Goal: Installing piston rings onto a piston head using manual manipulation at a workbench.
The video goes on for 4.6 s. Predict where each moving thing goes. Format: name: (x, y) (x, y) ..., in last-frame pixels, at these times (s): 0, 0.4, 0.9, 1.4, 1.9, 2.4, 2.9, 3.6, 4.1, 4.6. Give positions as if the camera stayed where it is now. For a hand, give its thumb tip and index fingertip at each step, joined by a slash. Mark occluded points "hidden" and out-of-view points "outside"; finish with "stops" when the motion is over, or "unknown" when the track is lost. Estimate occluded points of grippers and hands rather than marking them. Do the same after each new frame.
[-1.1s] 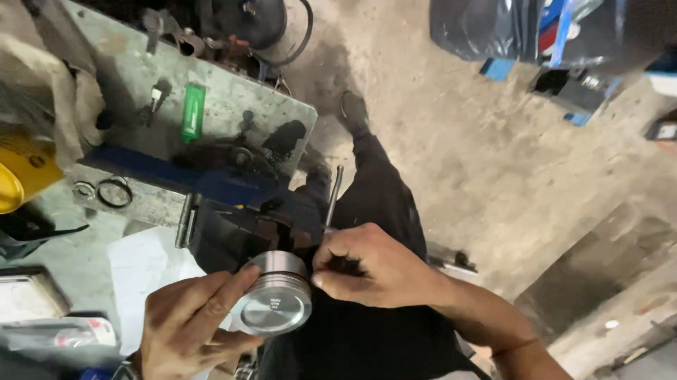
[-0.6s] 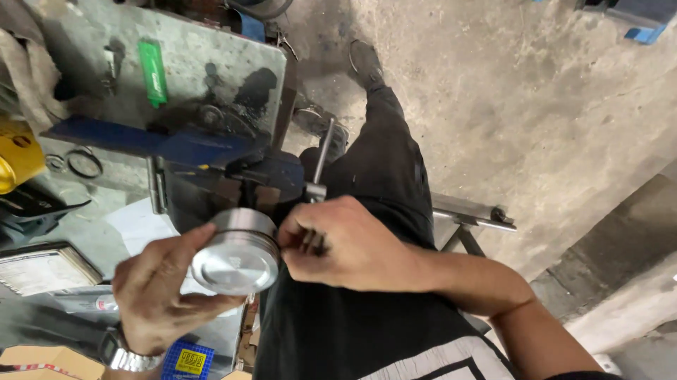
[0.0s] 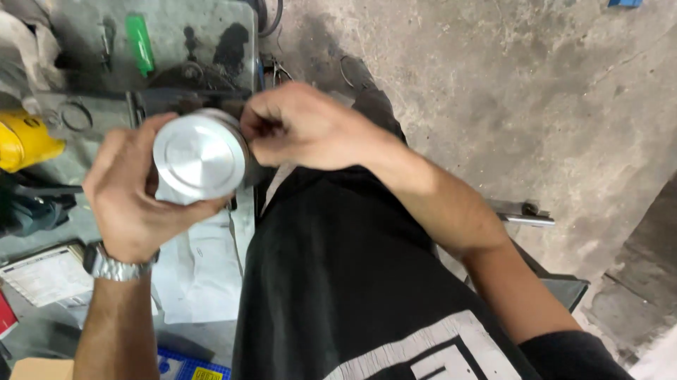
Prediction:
thin metal piston ring: (211, 143) (212, 160) (221, 219) (229, 268) (246, 238) (192, 232) (133, 122) (160, 108) (169, 115) (165, 111)
left hand: (227, 185)/(169, 121) (225, 183)/(178, 125) (229, 189)/(161, 120) (193, 248)/(203, 223) (189, 238)/(188, 219) (137, 253)/(156, 236) (117, 136)/(85, 118) (175, 161)/(165, 137) (188, 175)/(186, 157) (185, 171)/(182, 149)
right hand: (255, 148)/(254, 149) (251, 158)/(255, 160) (248, 183)/(251, 150) (251, 272)/(244, 257) (273, 219)/(265, 202) (228, 195)/(212, 182) (150, 91)/(151, 86) (144, 52)/(148, 57) (138, 44)/(135, 55) (135, 45)/(131, 53)

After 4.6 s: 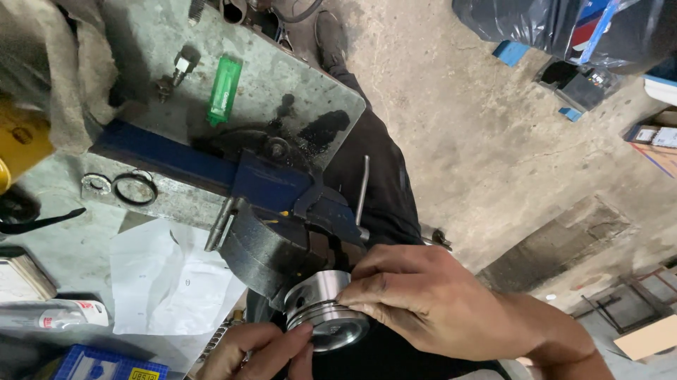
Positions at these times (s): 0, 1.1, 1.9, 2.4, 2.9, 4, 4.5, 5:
thin metal piston ring: (328, 322) (329, 324) (324, 329) (322, 328) (322, 329) (314, 317) (318, 311) (325, 292)
left hand: (303, 340)/(308, 324) (292, 347)/(285, 330) (314, 338)/(301, 343) (306, 338)/(296, 340) (291, 351)/(278, 344) (275, 332)/(276, 330) (276, 306)/(280, 305) (292, 313)/(297, 302)
right hand: (355, 307)/(340, 300) (374, 323)/(341, 308) (374, 308)/(330, 310) (361, 320)/(324, 309) (373, 334)/(353, 306) (331, 310)/(355, 293) (335, 317)/(356, 305) (348, 296)/(375, 249)

